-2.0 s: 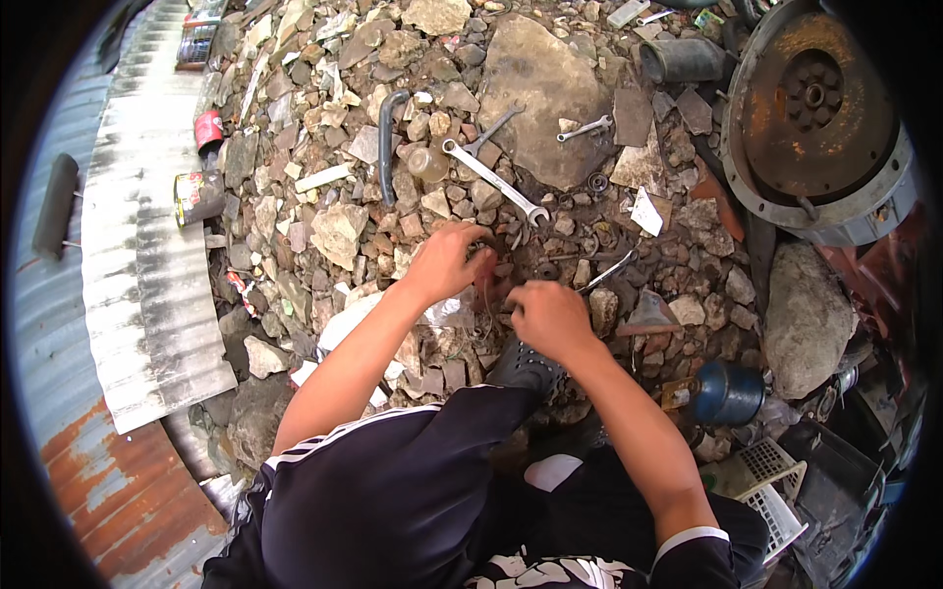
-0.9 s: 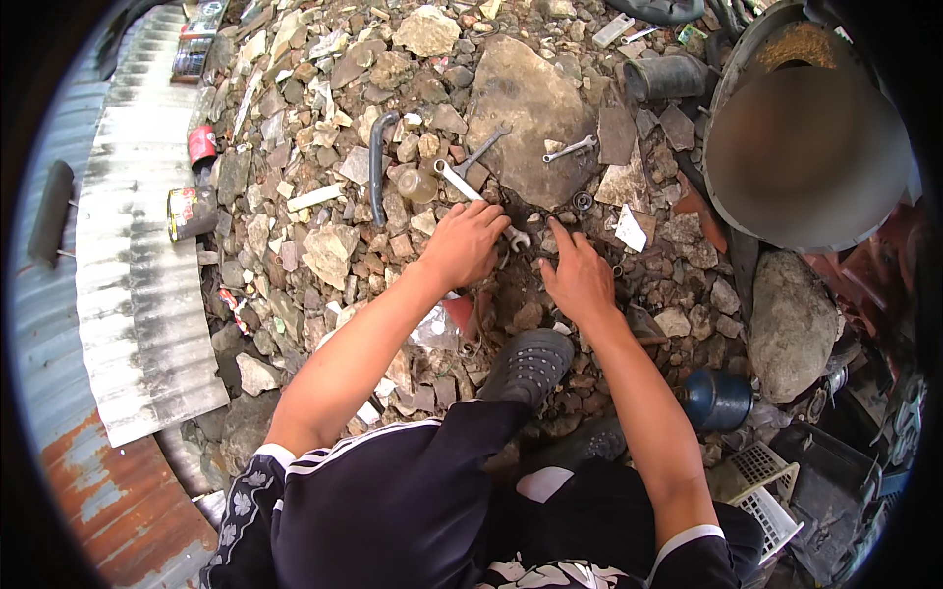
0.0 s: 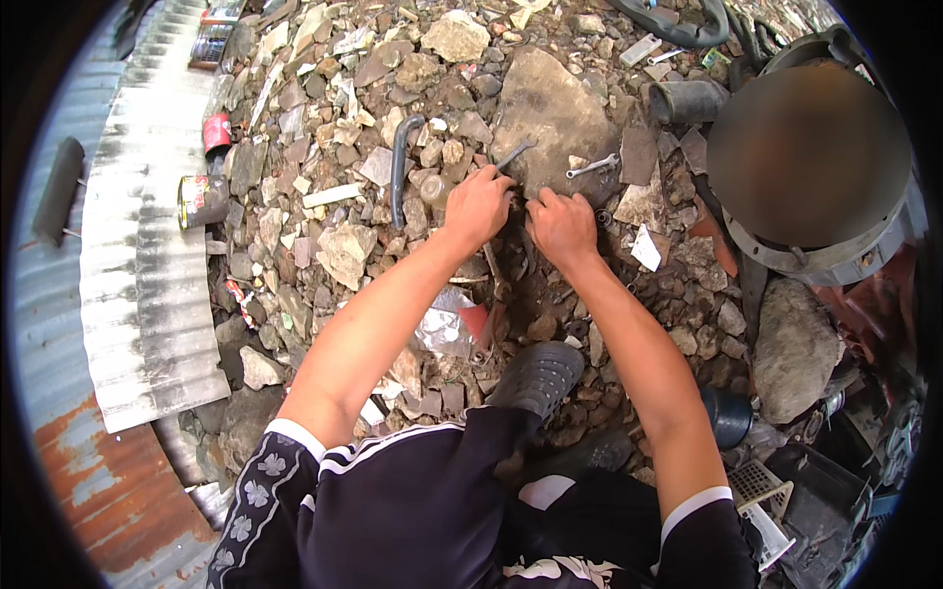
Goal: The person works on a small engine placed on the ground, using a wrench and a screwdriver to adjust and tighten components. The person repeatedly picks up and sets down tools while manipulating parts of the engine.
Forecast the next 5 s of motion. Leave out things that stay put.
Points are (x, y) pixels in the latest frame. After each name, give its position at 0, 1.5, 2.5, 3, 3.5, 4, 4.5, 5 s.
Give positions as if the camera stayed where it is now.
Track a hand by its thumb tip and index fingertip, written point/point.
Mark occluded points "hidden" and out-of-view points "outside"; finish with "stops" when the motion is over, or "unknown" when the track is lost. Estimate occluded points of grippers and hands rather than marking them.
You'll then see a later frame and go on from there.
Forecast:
left hand: (508, 194)/(508, 186) (841, 302)/(832, 258) unknown
right hand: (531, 214)/(532, 207) (813, 509)/(835, 485) unknown

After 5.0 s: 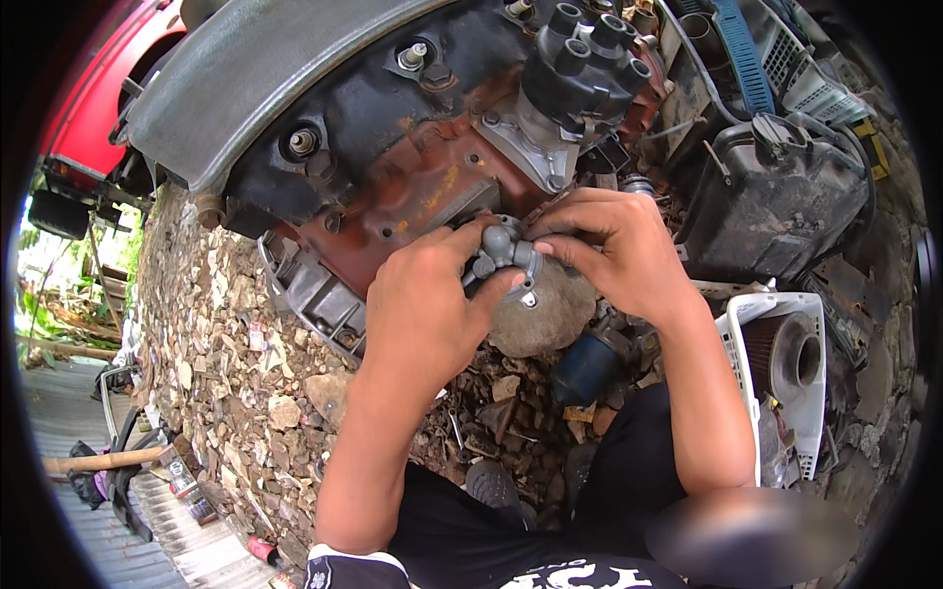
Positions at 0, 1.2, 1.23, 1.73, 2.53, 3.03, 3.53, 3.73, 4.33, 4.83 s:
left hand: (506, 279)/(486, 225) (507, 283)/(499, 231) (507, 284)/(499, 232) (509, 281)/(498, 229) (514, 271)/(496, 232) (516, 262)/(496, 219) (516, 268)/(497, 225) stops

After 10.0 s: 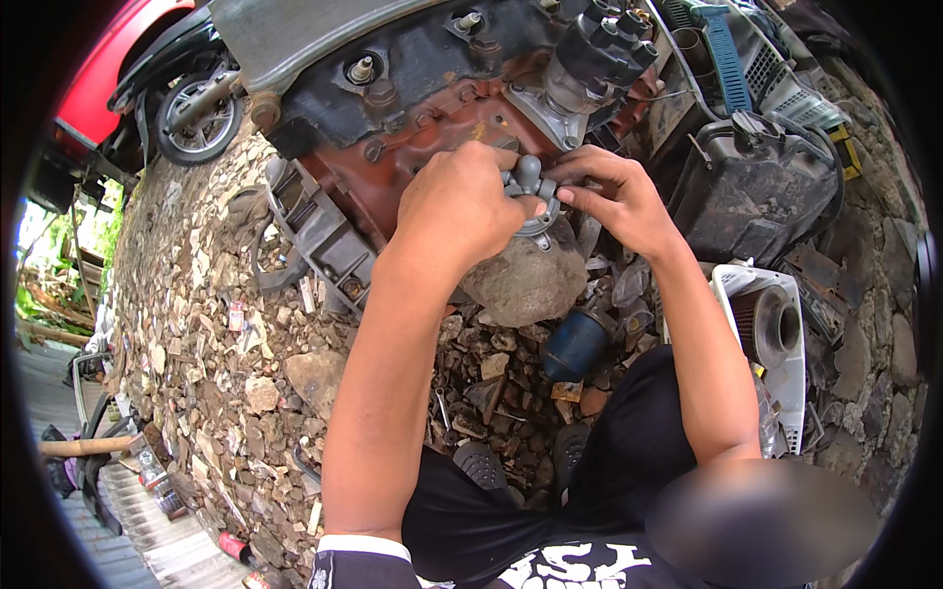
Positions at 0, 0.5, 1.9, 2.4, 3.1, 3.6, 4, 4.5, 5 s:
left hand: (534, 210)/(515, 182) (528, 207)/(513, 188) (538, 213)/(517, 187) (539, 211)/(521, 179) (537, 210)/(519, 177) (422, 188)/(465, 163) (479, 195)/(479, 156) (378, 369)/(358, 339) (401, 316)/(389, 285)
right hand: (559, 194)/(554, 178) (560, 194)/(556, 181) (566, 189)/(562, 180) (564, 193)/(560, 177) (569, 195)/(559, 174) (575, 192)/(577, 169) (525, 236)/(535, 194) (438, 399)/(433, 380) (521, 418)/(524, 410)

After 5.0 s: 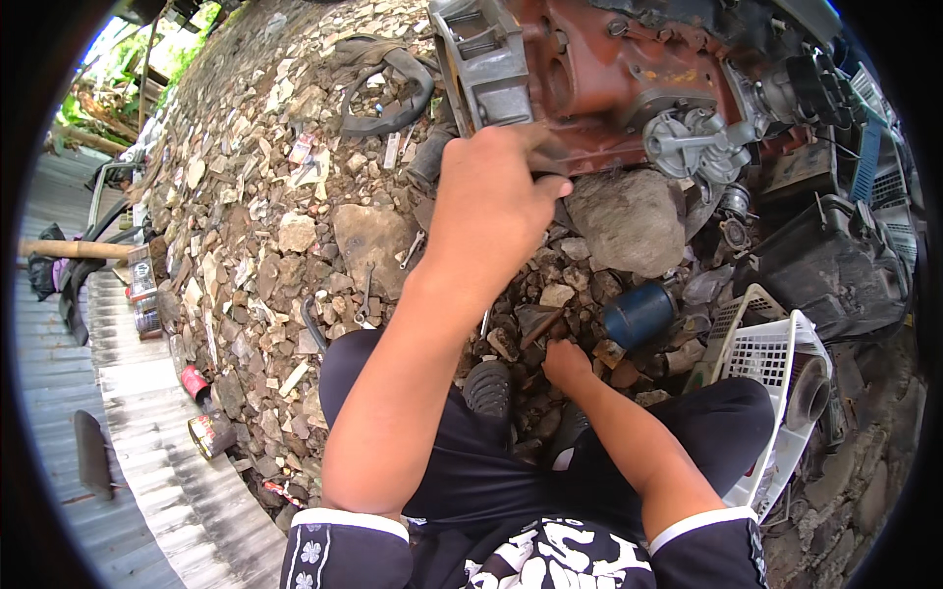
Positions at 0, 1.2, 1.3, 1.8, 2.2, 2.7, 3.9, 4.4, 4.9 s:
crumpled dirty white plastic bag: hidden (375, 464) (375, 464) (397, 462) (370, 436) (337, 402) stops
left hand: (559, 185)/(557, 150) (424, 412)/(392, 399) (430, 419)/(398, 403) (376, 465)/(355, 476) (311, 418)/(277, 428) (491, 331)/(480, 306) (544, 263)/(540, 263) (496, 506)/(509, 499) (216, 512)/(278, 506)
right hand: (549, 360)/(555, 354) (417, 384)/(431, 390) (417, 375)/(433, 380) (409, 353)/(411, 346) (402, 306)/(406, 300) (583, 346)/(571, 323) (541, 329)/(547, 311) (609, 566)/(613, 536) unknown

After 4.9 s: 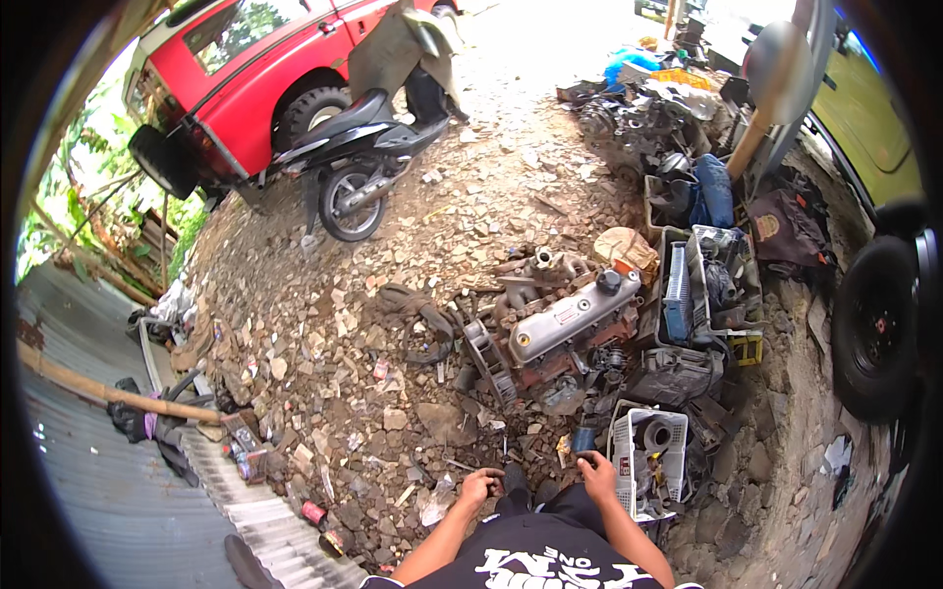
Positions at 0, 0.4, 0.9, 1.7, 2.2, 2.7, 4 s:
screwdriver with black and yellow handle: hidden hidden hidden hidden hidden (562, 233) (515, 157)
left hand: (490, 480)/(500, 474) (436, 475)/(434, 463) (364, 328)/(365, 325) (394, 169)/(394, 173) (483, 147)/(480, 153) (538, 177)/(534, 180) (511, 139)/(509, 148)
right hand: (579, 460)/(579, 455) (511, 439)/(510, 435) (406, 323)/(412, 325) (445, 205)/(453, 210) (511, 186)/(512, 197) (563, 230)/(560, 244) (512, 147)/(515, 156)

